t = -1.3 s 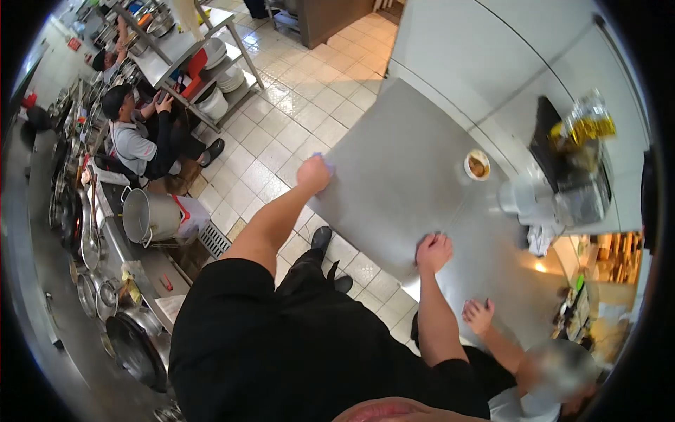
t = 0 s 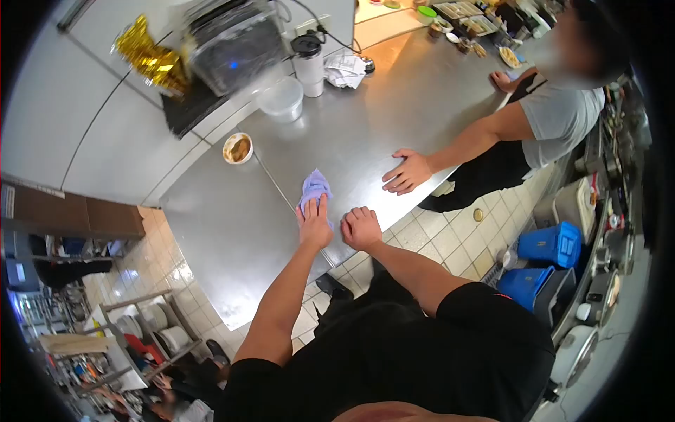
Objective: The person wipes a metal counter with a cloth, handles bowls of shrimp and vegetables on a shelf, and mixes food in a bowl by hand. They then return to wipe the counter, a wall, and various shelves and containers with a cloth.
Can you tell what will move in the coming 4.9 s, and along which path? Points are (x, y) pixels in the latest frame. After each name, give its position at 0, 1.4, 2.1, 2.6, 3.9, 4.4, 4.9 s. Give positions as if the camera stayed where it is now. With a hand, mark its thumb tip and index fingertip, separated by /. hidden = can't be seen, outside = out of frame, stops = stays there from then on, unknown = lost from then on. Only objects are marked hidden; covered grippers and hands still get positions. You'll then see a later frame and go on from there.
purple cloth: (314, 188) (395, 199) (376, 194) (392, 101) (381, 171) (382, 200) (394, 172)
left hand: (325, 224)/(321, 196) (394, 226)/(382, 204) (334, 240)/(315, 226) (329, 241)/(311, 227) (326, 245)/(313, 233) stops
right hand: (345, 223)/(349, 221) (398, 200)/(389, 191) (382, 221)/(370, 203) (375, 115)/(387, 101) (381, 209)/(376, 177) (396, 235)/(380, 212) (404, 206)/(393, 185)

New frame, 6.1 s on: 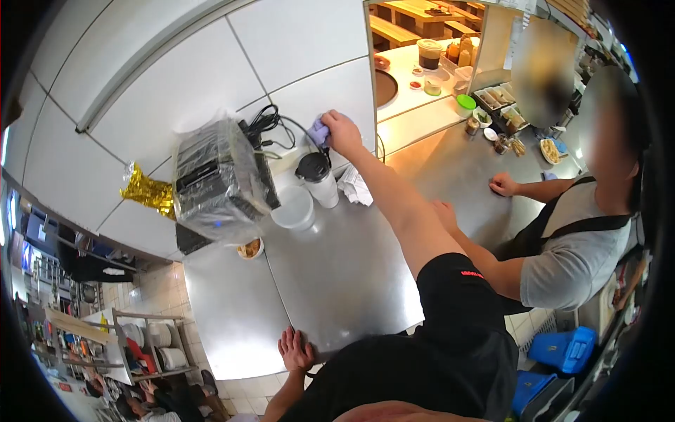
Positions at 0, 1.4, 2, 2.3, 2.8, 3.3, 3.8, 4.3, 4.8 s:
purple cloth: (319, 131) (356, 89) (254, 21) (260, 61) (168, 64) (258, 20) (147, 80) (66, 129) (103, 110)
right hand: (330, 130)/(323, 122) (341, 93)/(348, 78) (240, 37)/(245, 14) (255, 76)/(248, 59) (166, 70)/(169, 52) (254, 19)/(262, 9) (152, 74)/(149, 66) (75, 120)/(61, 122) (111, 97)/(95, 86)

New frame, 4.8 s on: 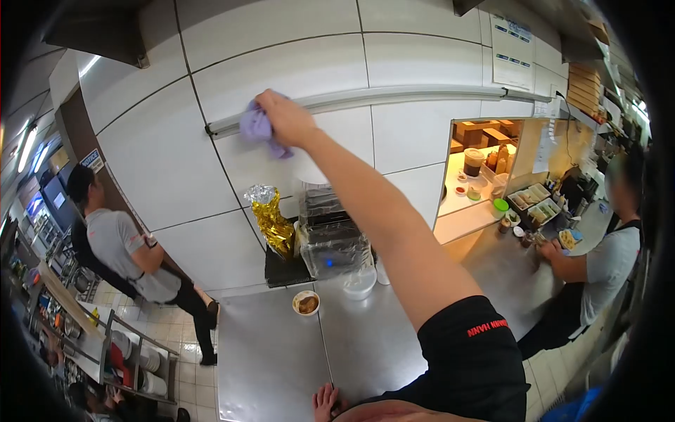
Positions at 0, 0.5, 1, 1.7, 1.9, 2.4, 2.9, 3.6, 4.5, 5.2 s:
purple cloth: (260, 127) (391, 98) (447, 101) (248, 124) (251, 107) (317, 104) (219, 118) (257, 104) (481, 141) (383, 382)
right hand: (272, 121)/(263, 103) (409, 86)/(403, 72) (454, 91)/(457, 70) (266, 99)/(258, 86) (263, 69)/(254, 57) (320, 92)/(326, 84) (209, 129)/(211, 114) (271, 109)/(260, 104) (482, 139)/(479, 128) (386, 375)/(388, 369)

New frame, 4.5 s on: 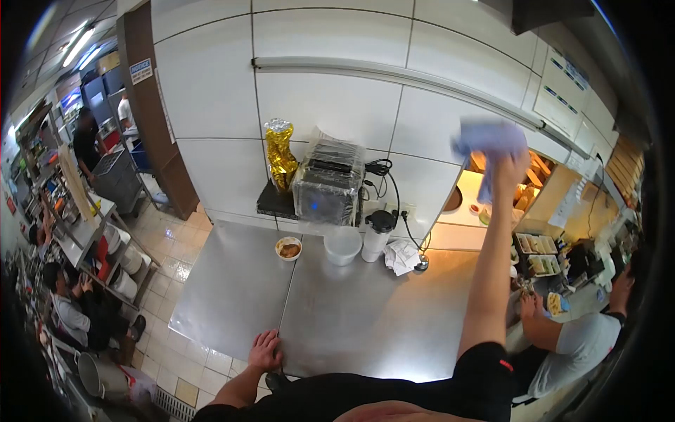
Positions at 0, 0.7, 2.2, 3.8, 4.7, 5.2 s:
purple cloth: (488, 143) (324, 347) (334, 322) stops
left hand: (280, 353)/(279, 340) (279, 353)/(278, 339) (160, 385)/(163, 388) (151, 364)/(154, 362) (170, 332)/(169, 330) (172, 325)/(173, 323)
right hand: (491, 144)/(493, 134) (327, 341)/(332, 337) (236, 326)/(246, 317) (214, 336)/(240, 323) (263, 343)/(269, 352) (264, 343)/(268, 351)

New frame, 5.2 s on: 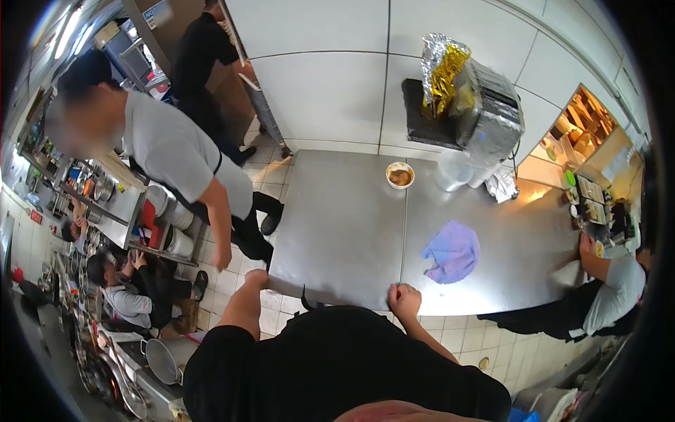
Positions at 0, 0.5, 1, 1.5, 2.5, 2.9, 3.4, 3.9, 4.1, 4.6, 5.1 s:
left hand: (263, 284)/(263, 281) (265, 292)/(263, 291) (266, 289)/(263, 289) (270, 283)/(270, 282) (193, 263)/(194, 264) (212, 227)/(215, 229) (203, 178)/(205, 180) (159, 153)/(157, 156) (135, 166)/(133, 173) (134, 163)/(131, 169) (134, 151)/(129, 155)
right hand: (394, 286)/(399, 295) (395, 286)/(399, 294) (394, 288)/(398, 295) (348, 273)/(356, 282) (263, 224)/(269, 230) (265, 223)/(271, 231) (259, 156)/(267, 163) (277, 194)/(281, 197) (256, 176)/(259, 180) (224, 127)/(229, 131) (225, 113)/(230, 116)

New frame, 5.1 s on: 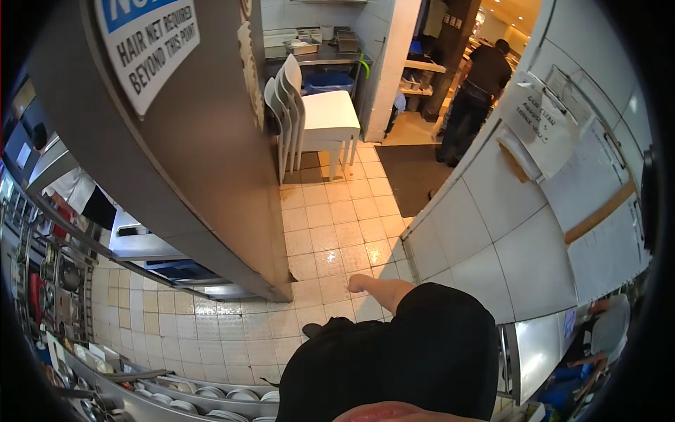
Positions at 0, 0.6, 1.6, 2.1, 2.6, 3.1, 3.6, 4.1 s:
yellow cloth: outside outside (132, 398) (103, 383) (80, 354) (60, 321) (47, 310) hidden
left hand: (207, 415)/outside outside (133, 395)/(118, 391) (108, 380)/(97, 376) (78, 357)/(74, 356) (53, 323)/(55, 317) (42, 309)/(43, 309) unknown
right hand: (350, 290)/(354, 290) (297, 306)/(306, 306) (156, 316)/(161, 314) (132, 309)/(136, 307) (114, 297)/(118, 297) (92, 287)/(95, 288) unknown

